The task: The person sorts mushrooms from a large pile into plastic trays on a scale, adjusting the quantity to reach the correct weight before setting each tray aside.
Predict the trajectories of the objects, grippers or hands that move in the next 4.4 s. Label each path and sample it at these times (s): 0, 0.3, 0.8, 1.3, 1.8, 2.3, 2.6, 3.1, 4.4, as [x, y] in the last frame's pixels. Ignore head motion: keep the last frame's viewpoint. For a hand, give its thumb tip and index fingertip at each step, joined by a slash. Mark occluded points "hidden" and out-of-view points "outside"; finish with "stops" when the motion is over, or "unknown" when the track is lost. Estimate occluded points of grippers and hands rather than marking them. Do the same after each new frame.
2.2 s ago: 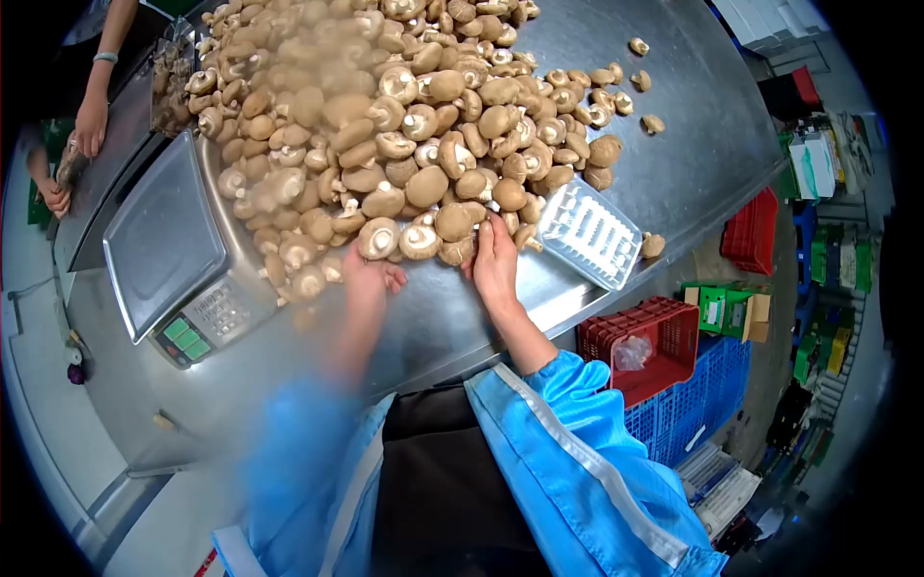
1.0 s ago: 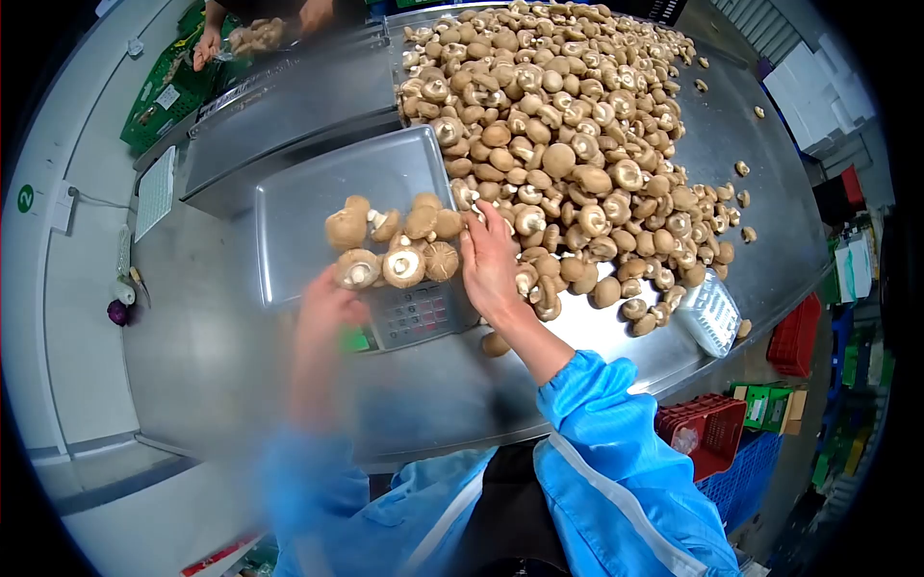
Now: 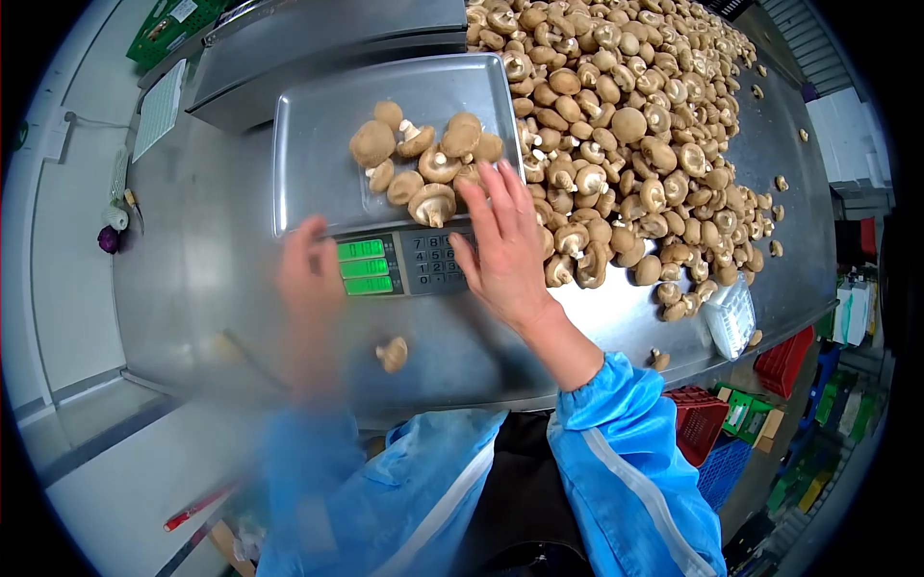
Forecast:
clear plastic mushroom tray: [429, 166] [429, 166] [429, 166] [426, 146] [434, 149] stops
brown shiitake mushroom: [391, 353] [446, 401] [473, 386] [473, 386] [475, 388] [509, 354] [555, 332] [621, 296] [621, 296]
brown shiitake mushroom: [432, 205] [432, 213] [450, 229] [422, 154] [424, 150] hidden hidden hidden hidden
small brown mushroom: [658, 359] [658, 359] [658, 359] [658, 359] [658, 359] [663, 365] [710, 303] hidden hidden
left hand: [332, 244]/[323, 220] [437, 387]/[435, 365] [370, 257]/[350, 222] [396, 167]/[378, 130] [472, 405]/[464, 369] [494, 343]/[492, 334] [591, 303]/[586, 269] [581, 326]/[561, 278] [539, 378]/[537, 375]
right hand: [461, 237]/[463, 182] [451, 236]/[443, 195] [451, 259]/[450, 208] [423, 218]/[412, 162] [598, 340]/[599, 322] [653, 376]/[669, 355] [685, 329]/[697, 298] [725, 344]/[756, 310] [616, 390]/[609, 367]

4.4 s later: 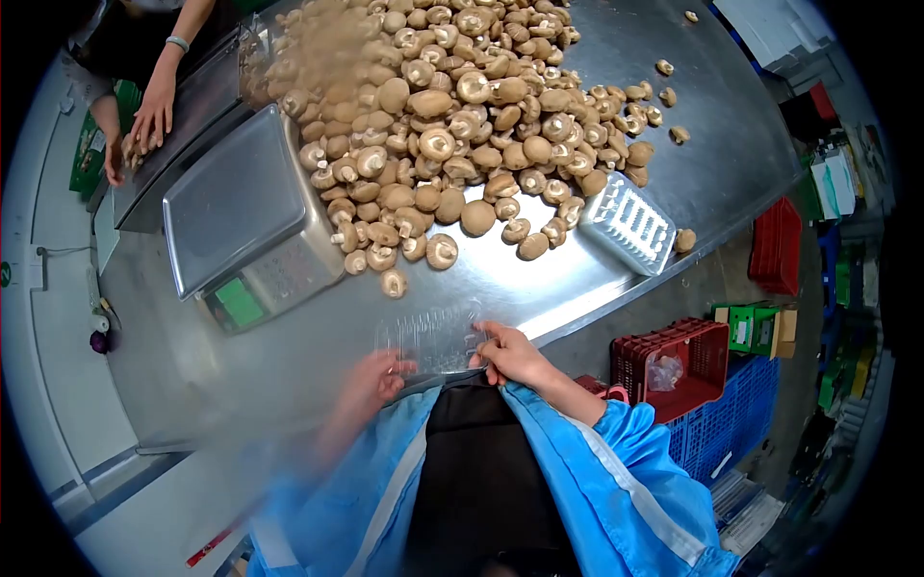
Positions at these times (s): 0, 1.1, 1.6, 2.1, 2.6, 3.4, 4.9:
clear plastic mushroom tray: [433, 338] [423, 259] [284, 238] [216, 224] [204, 229] [219, 218] [135, 158]
brown shiitake mushroom: hidden [375, 288] [249, 279] [201, 260] [265, 324] [314, 228] hidden
left hand: [391, 354]/[397, 353] [394, 291]/[395, 278] [269, 281]/[240, 254] [214, 264]/[196, 247] [289, 327]/[265, 302] [196, 257]/[175, 232] [294, 289]/[288, 270]
right hand: [479, 348]/[475, 326] [496, 261]/[491, 249] [361, 216]/[357, 202] [274, 201]/[274, 179] [264, 344]/[251, 305] [335, 252]/[322, 206] [641, 266]/[667, 219]

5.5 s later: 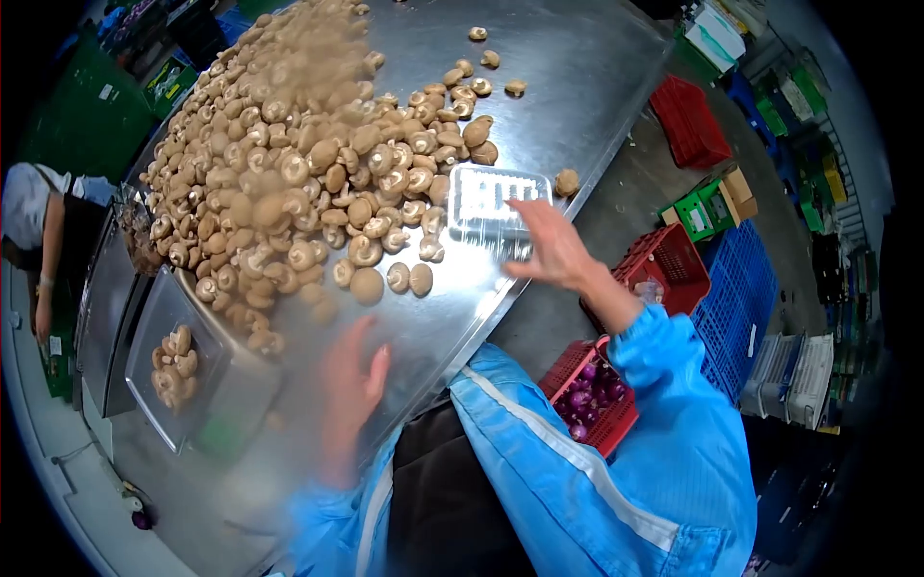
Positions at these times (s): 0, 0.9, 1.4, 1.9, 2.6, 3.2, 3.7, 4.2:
clear plastic mushroom tray: [498, 202] [425, 295] [372, 229] [355, 275] [189, 357] [173, 368] [181, 361] [182, 358]
left hand: [381, 344]/[372, 318] [388, 318]/[385, 311] [342, 259]/[339, 245] [337, 304]/[328, 289] [187, 396]/[176, 378] [157, 410]/[147, 400] [159, 365]/[155, 355] [157, 367]/[143, 359]
right hand: [512, 266]/[511, 202] [467, 281]/[456, 271] [417, 220]/[410, 220] [415, 261]/[409, 247] [218, 339]/[215, 316] [216, 352]/[201, 317] [184, 353]/[173, 321] [185, 352]/[180, 320]

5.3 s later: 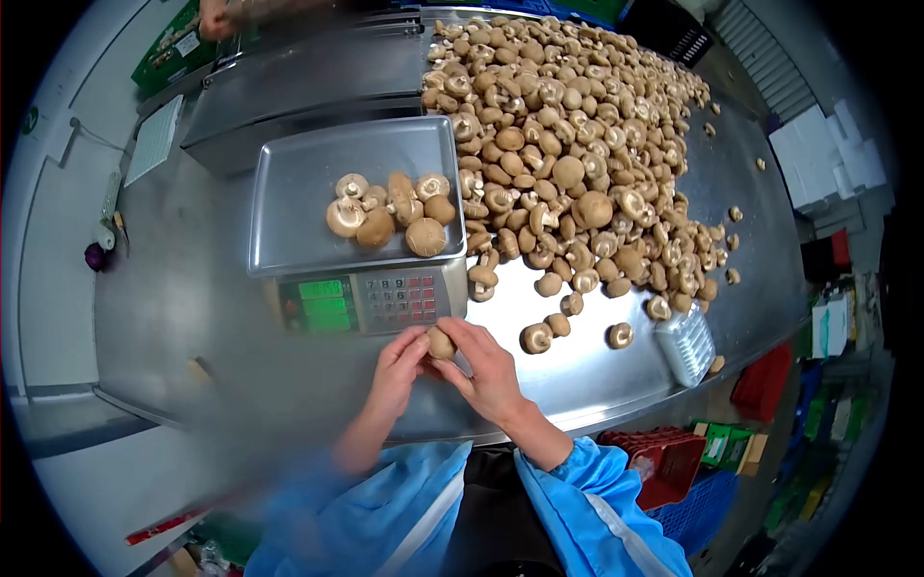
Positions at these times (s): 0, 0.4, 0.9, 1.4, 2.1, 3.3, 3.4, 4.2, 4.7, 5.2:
clear plastic mushroom tray: hidden hidden hidden hidden [684, 327] [576, 372] [579, 377] [544, 358] [564, 249] [579, 286]
small brown mushroom: [439, 342] [376, 199] [370, 201] hidden hidden hidden hidden hidden hidden hidden
left hand: [421, 338]/[436, 331] [400, 342]/[405, 334] [409, 354]/[414, 346] [510, 377]/[512, 370] [570, 344]/[567, 339] [550, 339]/[553, 331] [547, 341]/[548, 334] [508, 367]/[498, 355] [525, 243]/[530, 246] [535, 284]/[537, 272]
right hand: [440, 362]/[444, 322] [369, 221]/[375, 178] [530, 266]/[529, 259] [674, 365]/[703, 329] [678, 356]/[705, 319] [602, 411]/[610, 366] [602, 407]/[618, 363] [582, 370]/[572, 361] [600, 261]/[589, 266] [621, 305]/[607, 296]

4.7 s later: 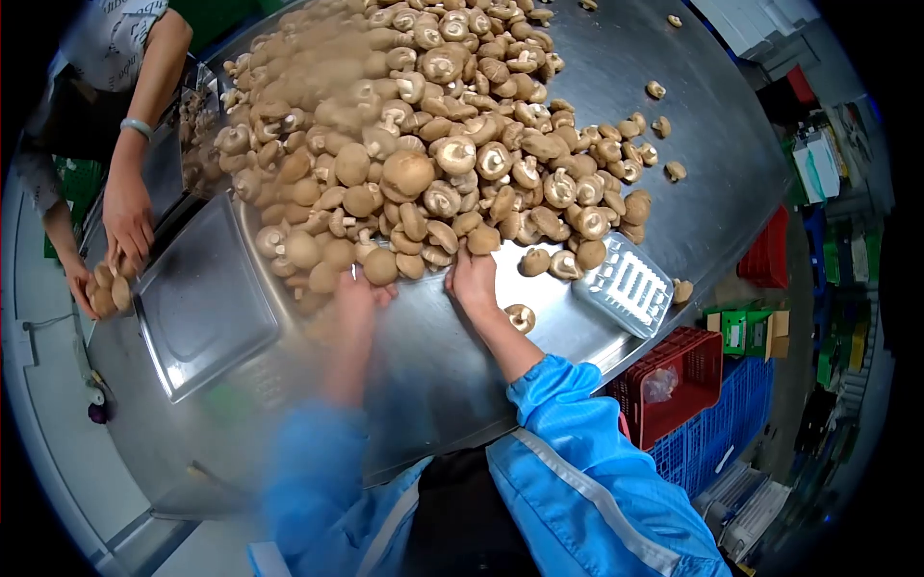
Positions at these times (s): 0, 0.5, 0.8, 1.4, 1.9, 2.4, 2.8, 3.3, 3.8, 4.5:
clear plastic mushroom tray: [411, 248] [432, 293] [383, 304] [224, 311] [199, 330] [203, 324] [198, 324] [203, 319] stops
left hand: [362, 264]/[371, 263] [375, 315]/[379, 296] [331, 334]/[318, 305] [204, 347]/[196, 330] [152, 368]/[136, 351] [193, 326]/[172, 302] [185, 327]/[163, 301] [209, 321]/[193, 288] [180, 315]/[157, 300] [156, 355]/[146, 350]
right hand: [459, 242]/[449, 254] [491, 296]/[473, 288] [462, 300]/[443, 284] [257, 308]/[252, 284] [251, 336]/[238, 282] [220, 351]/[191, 281] [210, 351]/[191, 282] [332, 361]/[330, 336] [349, 390]/[341, 378] [484, 354]/[482, 333]

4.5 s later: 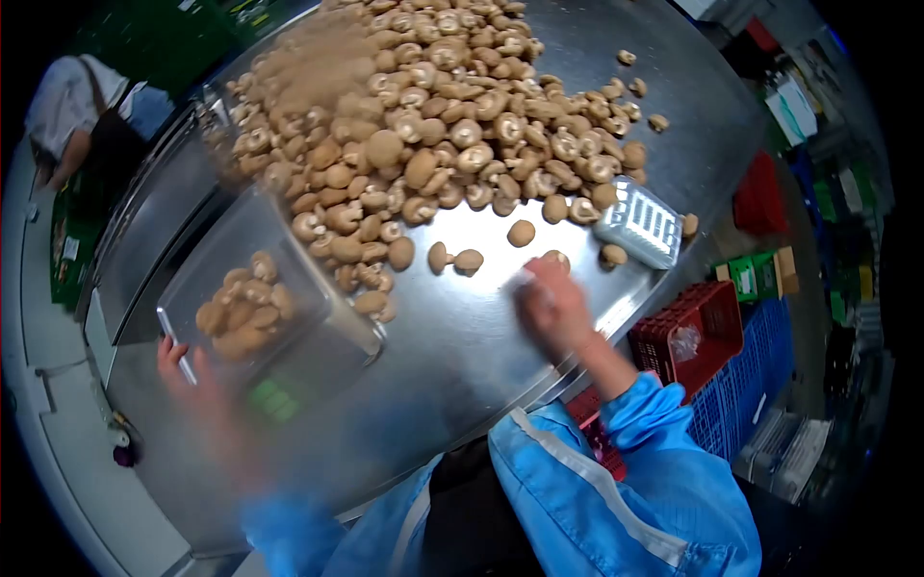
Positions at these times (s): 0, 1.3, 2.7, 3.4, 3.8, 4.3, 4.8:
clear plastic mushroom tray: hidden [644, 223] [532, 229] [508, 214] [471, 248] [273, 290] [236, 306]
brown shiitake mushroom: hidden hidden hidden hidden [446, 300] [265, 342] [251, 350]
left hand: [193, 350]/[181, 346] [552, 343]/[553, 329] [501, 257]/[492, 252] [473, 231]/[480, 225] [438, 284]/[438, 269] [247, 333]/[250, 321] [228, 345]/[221, 337]
right hand: [533, 291]/[528, 269] [648, 257]/[661, 217] [574, 230]/[566, 225] [566, 208]/[551, 201] [543, 229]/[525, 219] [329, 252]/[323, 237] [291, 273]/[282, 244]

